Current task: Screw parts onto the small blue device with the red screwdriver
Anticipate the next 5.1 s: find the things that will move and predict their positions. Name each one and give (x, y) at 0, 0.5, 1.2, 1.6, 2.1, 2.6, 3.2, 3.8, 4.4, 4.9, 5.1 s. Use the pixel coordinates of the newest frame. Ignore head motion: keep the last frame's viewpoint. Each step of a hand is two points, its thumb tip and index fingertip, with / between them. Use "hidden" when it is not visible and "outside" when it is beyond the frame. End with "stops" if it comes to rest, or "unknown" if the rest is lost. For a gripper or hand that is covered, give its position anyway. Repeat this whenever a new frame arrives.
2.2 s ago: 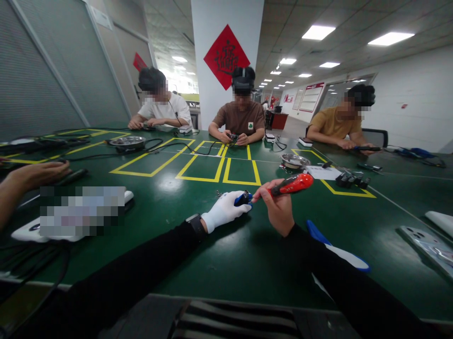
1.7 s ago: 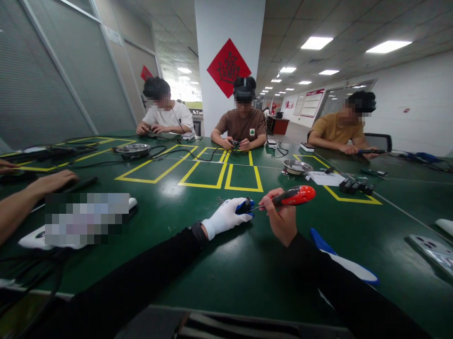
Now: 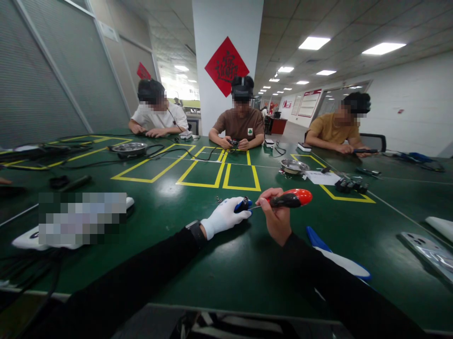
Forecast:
red and black screwdriver: (283, 200) (287, 201) (286, 188) (275, 186) (276, 188) (279, 187) (276, 183) (275, 181) (290, 193) (285, 198) (283, 197)
left hand: (252, 212)/(247, 209) (250, 215)/(249, 206) (252, 211)/(248, 211) (251, 214)/(247, 211) (250, 213)/(247, 212) (251, 215)/(247, 213) (250, 211)/(247, 212) (251, 212)/(248, 212) (248, 215)/(249, 191) (249, 216)/(246, 203) (248, 219)/(246, 201)
right hand: (263, 198)/(265, 199) (264, 197)/(264, 200) (264, 192)/(271, 186) (262, 197)/(265, 187) (262, 198)/(265, 189) (264, 196)/(268, 186) (270, 191)/(267, 183) (265, 193)/(264, 186) (295, 187)/(287, 192) (291, 192)/(283, 195) (289, 192)/(282, 195)

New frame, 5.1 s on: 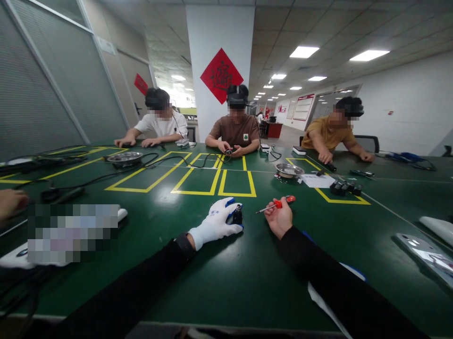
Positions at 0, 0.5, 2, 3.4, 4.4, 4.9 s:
red and black screwdriver: (277, 203) (279, 203) (262, 204) (260, 202) (277, 200) (274, 200)
small dark device: (236, 217) (226, 199) (178, 186) (177, 184) (243, 209) (247, 221)
left hand: (242, 228)/(241, 208) (234, 203)/(229, 199) (181, 191)/(177, 188) (176, 180)/(177, 184) (248, 214)/(247, 210) (253, 230)/(249, 213)
right hand: (283, 198)/(276, 201) (284, 198)/(277, 201) (261, 198)/(257, 204) (259, 196)/(255, 203) (279, 191)/(273, 199) (278, 192)/(272, 198)

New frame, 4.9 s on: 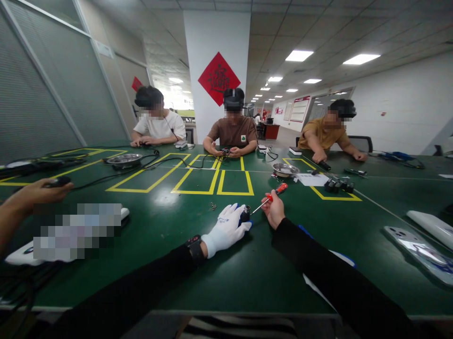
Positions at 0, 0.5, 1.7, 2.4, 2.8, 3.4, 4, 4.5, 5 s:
red and black screwdriver: (270, 197) (271, 196) (268, 196) (270, 195) (268, 191) (260, 198) (250, 199) stops
left hand: (251, 225)/(247, 209) (204, 195)/(194, 188) (208, 188)/(206, 181) (181, 180)/(182, 175) (189, 182)/(190, 179) (213, 199)/(211, 194) (214, 199)/(213, 194) (217, 202)/(213, 195) (218, 204)/(213, 195)
right hand: (274, 189)/(269, 195) (273, 190)/(269, 195) (269, 189)/(265, 195) (271, 189)/(267, 195) (266, 189)/(264, 191) (251, 197)/(252, 196) (251, 199)/(254, 195) (256, 196)/(258, 194) (254, 196)/(255, 195)

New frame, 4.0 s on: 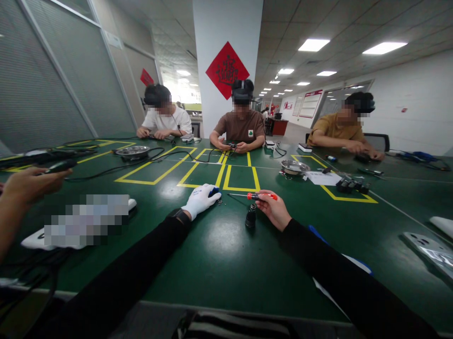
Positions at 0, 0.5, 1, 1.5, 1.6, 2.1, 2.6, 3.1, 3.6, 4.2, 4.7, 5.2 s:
left hand: (220, 194)/(219, 189) (223, 197)/(219, 190) (224, 199)/(218, 190) (224, 199)/(219, 189) (224, 200)/(219, 190) (224, 200)/(219, 189) (224, 200)/(219, 190) (221, 193)/(220, 189) (228, 198)/(231, 196) (220, 191)/(220, 188) (222, 198)/(221, 191) (222, 198)/(221, 192)
right hand: (259, 196)/(262, 192) (264, 193)/(266, 191) (262, 193)/(263, 192) (264, 192)/(265, 192) (264, 192)/(266, 192) (263, 192)/(265, 192) (264, 192)/(266, 192) (267, 191)/(268, 192) (272, 189)/(273, 191) (269, 191)/(270, 191) (262, 193)/(263, 191) (265, 192)/(266, 191)

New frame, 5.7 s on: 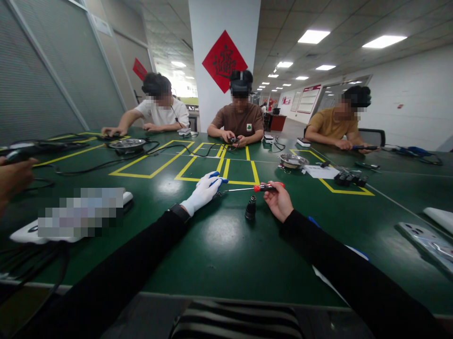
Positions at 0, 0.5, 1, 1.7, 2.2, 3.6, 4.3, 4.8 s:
red and black screwdriver: (261, 188) (262, 187) (254, 196) (254, 190) (254, 191) (260, 197) (255, 193) (255, 193)
small dark device: (251, 209) (251, 209) (251, 209) (251, 209) (251, 209) (250, 208) (243, 202) (243, 203)
left hand: (220, 181)/(225, 181) (224, 185)/(225, 189) (221, 177)/(221, 180) (242, 190)/(239, 201) (246, 194)/(239, 205) (256, 215)/(255, 185) (251, 212)/(247, 204) (251, 213)/(245, 205)
right hand: (270, 183)/(272, 184) (272, 182)/(273, 184) (258, 205)/(257, 202) (246, 203)/(248, 200) (249, 203)/(249, 202) (266, 192)/(265, 193) (248, 208)/(250, 207) (251, 209)/(249, 211)

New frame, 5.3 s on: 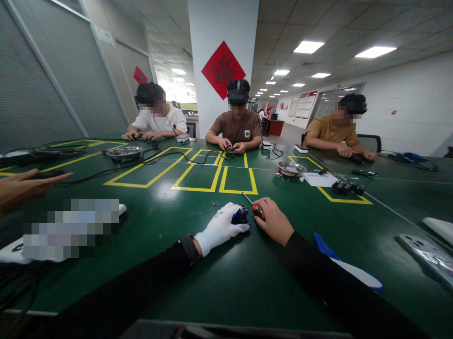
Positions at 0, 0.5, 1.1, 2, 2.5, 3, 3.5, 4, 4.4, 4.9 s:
red and black screwdriver: (257, 209) (260, 199) (266, 201) (272, 196) (288, 207) (283, 207) (284, 203) (269, 181) (284, 189) (284, 189)
left hand: (249, 227)/(245, 215) (251, 226)/(249, 199) (250, 228)/(248, 200) (248, 228)/(253, 206) (249, 228)/(252, 207) (249, 228)/(252, 208) (251, 223)/(253, 209) (250, 222)/(253, 210) (254, 220)/(255, 206) (250, 220)/(250, 206)
right hand: (258, 215)/(253, 206) (266, 197)/(260, 198) (272, 193)/(268, 192) (268, 197)/(262, 198) (267, 214)/(264, 209) (265, 214)/(261, 210) (266, 209)/(262, 207) (259, 188)/(255, 192) (277, 191)/(271, 196) (274, 191)/(267, 191)

